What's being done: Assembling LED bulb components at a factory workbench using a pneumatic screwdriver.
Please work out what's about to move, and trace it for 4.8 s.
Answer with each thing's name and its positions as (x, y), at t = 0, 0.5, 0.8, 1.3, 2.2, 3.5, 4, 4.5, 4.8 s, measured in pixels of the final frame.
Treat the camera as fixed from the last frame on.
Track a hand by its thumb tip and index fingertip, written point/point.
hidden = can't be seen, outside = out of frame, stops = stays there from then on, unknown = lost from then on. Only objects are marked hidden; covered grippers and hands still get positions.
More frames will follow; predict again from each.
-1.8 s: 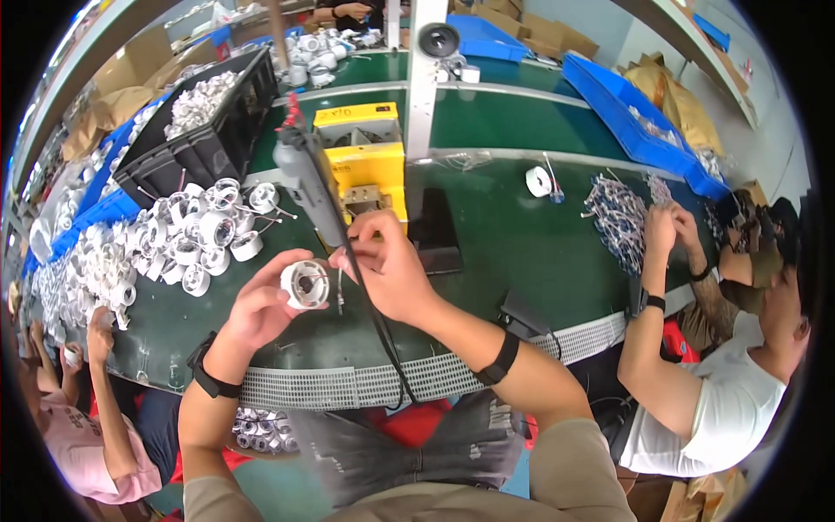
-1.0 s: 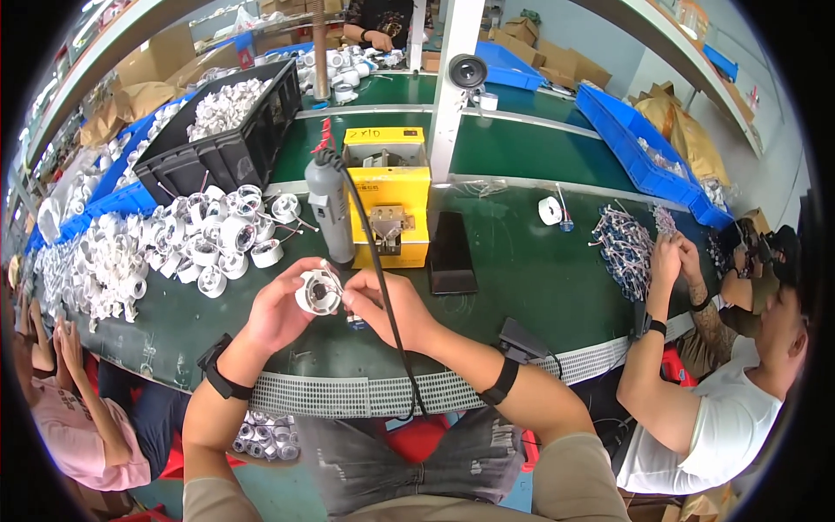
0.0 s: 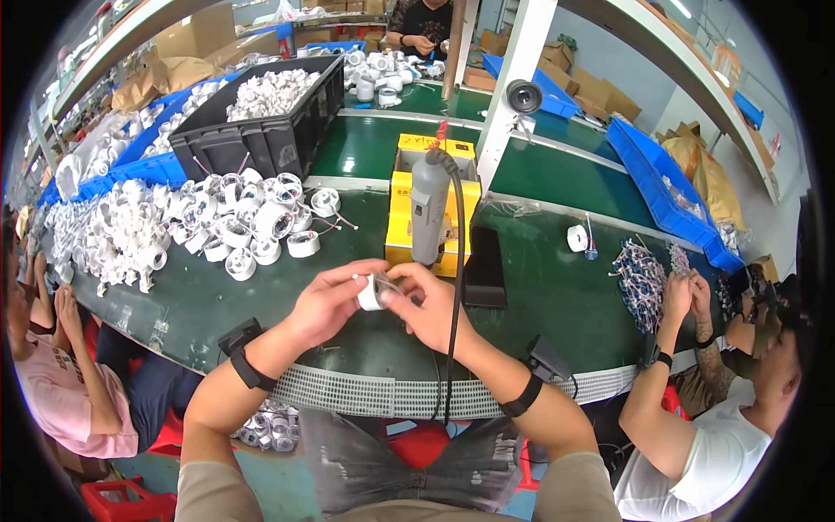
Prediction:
grey corded screwdriver: (429, 209) (429, 209) (429, 209) (429, 209) (499, 163) (435, 241) (433, 245) stops
white bulb housing with wired board: (374, 292) (371, 290) (373, 294) (381, 292) (386, 311) stops
left hand: (363, 280)/(383, 264) (355, 291)/(376, 262) (364, 295)/(389, 259) (385, 304)/(390, 261) (390, 304)/(399, 299) stops
right hand: (389, 297)/(392, 284) (398, 292)/(391, 278) (387, 305)/(389, 287) (394, 292)/(399, 276) (466, 168)/(479, 156) (403, 259)/(416, 226) stops

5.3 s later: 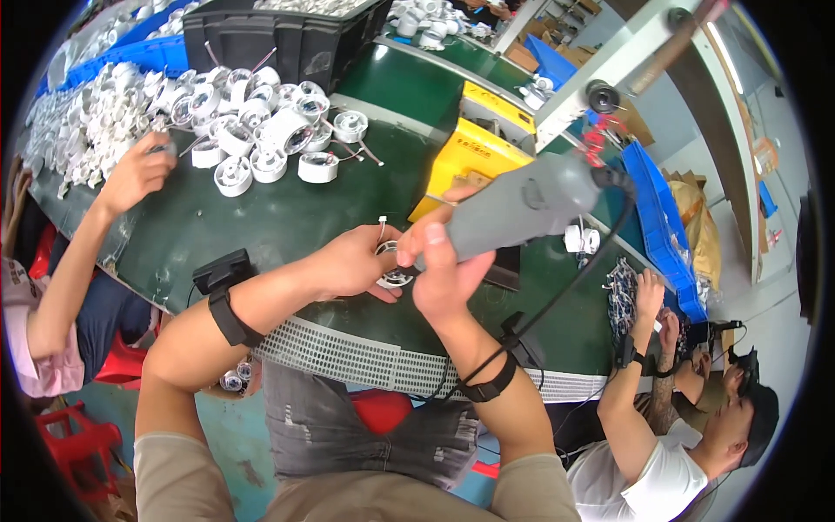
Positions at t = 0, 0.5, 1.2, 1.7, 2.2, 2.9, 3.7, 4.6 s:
grey corded screwdriver: (511, 209) (509, 181) (509, 181) (509, 181) (509, 181) (509, 181) (509, 181) (593, 169)
white bulb housing with wired board: (574, 239) (528, 255) (425, 287) (415, 283) (401, 267) (409, 266) (422, 272) (404, 270)
left hand: (404, 255)/(409, 253) (278, 137)/(255, 86) (414, 268)/(431, 258) (405, 256)/(422, 255) (390, 219)/(412, 245) (400, 225)/(417, 238) (413, 255)/(439, 241) (408, 263)/(417, 254)
right hand: (428, 223)/(447, 189) (563, 207)/(587, 209) (398, 307)/(430, 257) (453, 270)/(440, 266) (420, 278)/(421, 276) (422, 270)/(437, 258) (424, 278)/(429, 260) (546, 158)/(566, 139)

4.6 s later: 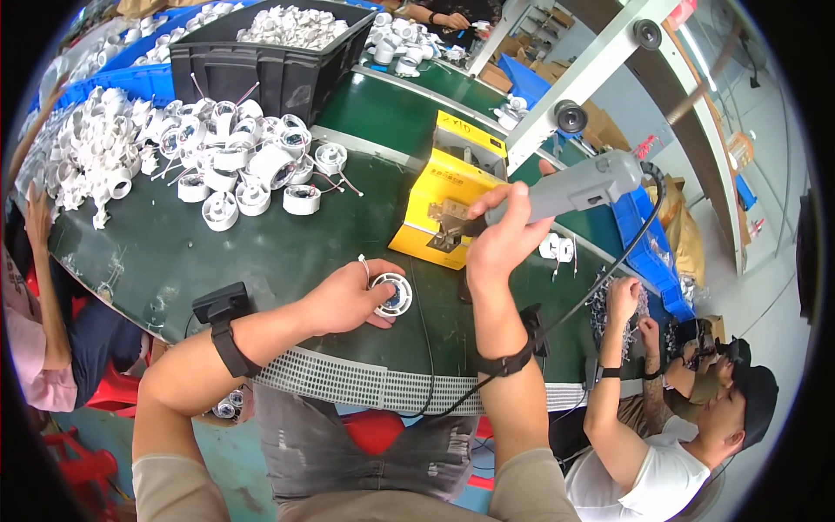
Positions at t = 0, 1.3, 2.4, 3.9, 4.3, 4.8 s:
grey corded screwdriver: (564, 192) (526, 233) (489, 235) (484, 206) stops
white bulb housing with wired board: (549, 245) (549, 245) (549, 245) (397, 295) (380, 295) (387, 288)
left hand: (394, 288)/(402, 279) (396, 281)/(406, 277) (391, 282)/(400, 282) (354, 254)/(375, 263) (377, 297)/(401, 268) (383, 259)/(407, 262)
right hand: (521, 183)/(540, 162) (463, 233)/(481, 202) (441, 238)/(451, 206) (384, 320)/(396, 307) (415, 286)/(407, 281) (407, 293)/(411, 293)

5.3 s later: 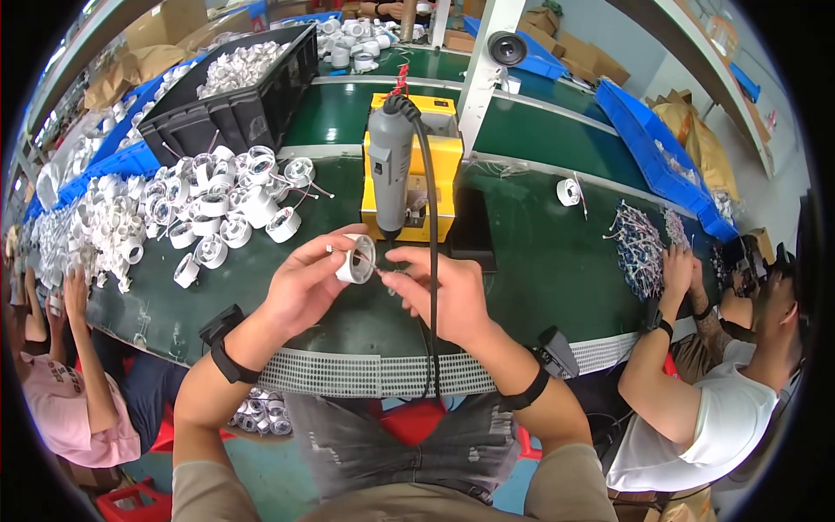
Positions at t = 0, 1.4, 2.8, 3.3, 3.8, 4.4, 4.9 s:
grey corded screwdriver: (389, 170) (477, 132) (414, 181) (399, 184) (385, 174) stops
white bulb housing with wired board: (569, 192) (569, 192) (569, 192) (569, 192) (569, 192) (498, 241) (380, 295)
white bulb housing with wired board: (355, 258) (366, 271) (370, 273) (371, 273) hidden hidden hidden
left hand: (334, 249)/(353, 229) (371, 267)/(381, 252) (371, 264)/(382, 255) (372, 262)/(384, 252) (269, 225)/(267, 174) (396, 266)/(418, 259) (390, 291)/(404, 265)
right hand: (396, 275)/(399, 254) (457, 149)/(469, 116) (393, 201)/(404, 167) (370, 212)/(380, 183) (518, 166)/(536, 157) (484, 268)/(495, 215) (409, 300)/(406, 274)

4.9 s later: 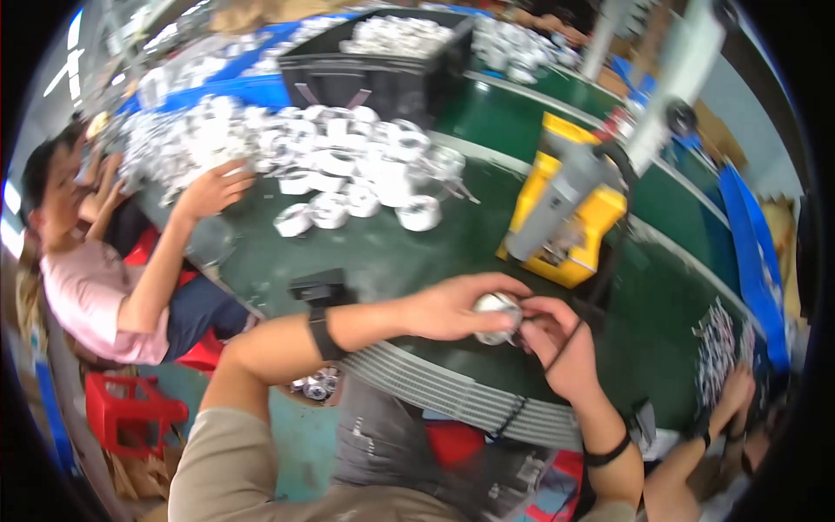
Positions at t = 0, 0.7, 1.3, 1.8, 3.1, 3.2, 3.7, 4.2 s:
white bulb housing with wired board: (497, 318) (498, 313) (487, 307) (491, 310) (509, 298) (507, 300) (510, 313) (511, 309)
left hand: (512, 319)/(525, 295) (507, 272)/(518, 304) (489, 266)/(512, 294) (492, 273)/(510, 296) (497, 278)/(523, 260) (494, 283)/(522, 258) (501, 304)/(524, 280) (503, 314)/(517, 283)
right hand: (520, 332)/(524, 305) (542, 320)/(541, 320) (516, 324)/(523, 323) (502, 328)/(512, 326) (522, 321)/(526, 305) (521, 322)/(529, 307) (519, 318)/(538, 304) (513, 316)/(531, 301)

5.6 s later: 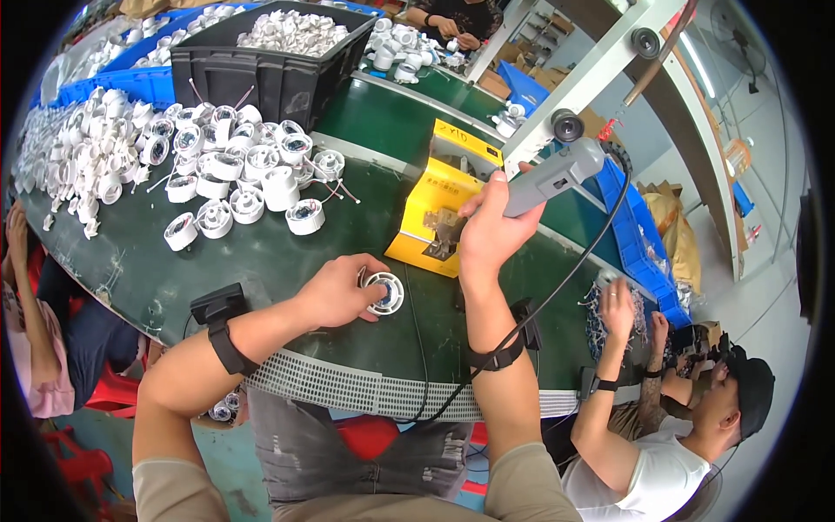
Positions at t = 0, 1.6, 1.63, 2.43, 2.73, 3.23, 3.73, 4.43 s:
grey corded screwdriver: (541, 183) (476, 230) stops
white bulb housing with wired board: (382, 294) (311, 197) (303, 213) hidden hidden hidden hidden hidden
white bulb housing with wired board: hidden (543, 279) (543, 279) (443, 289) (436, 309) (414, 295) (398, 281) (395, 290)
left hand: (383, 291)/(384, 280) (323, 231)/(321, 187) (310, 217)/(303, 159) (376, 282)/(398, 268) (372, 306)/(393, 263) (363, 253)/(385, 258) (345, 223)/(373, 250) (362, 240)/(380, 262)
right hand: (501, 174)/(519, 165) (491, 239)/(488, 212) (510, 234)/(506, 210) (400, 296)/(426, 286) (419, 290)/(440, 276) (409, 280)/(391, 276) (411, 274)/(395, 266) (377, 299)/(374, 310)

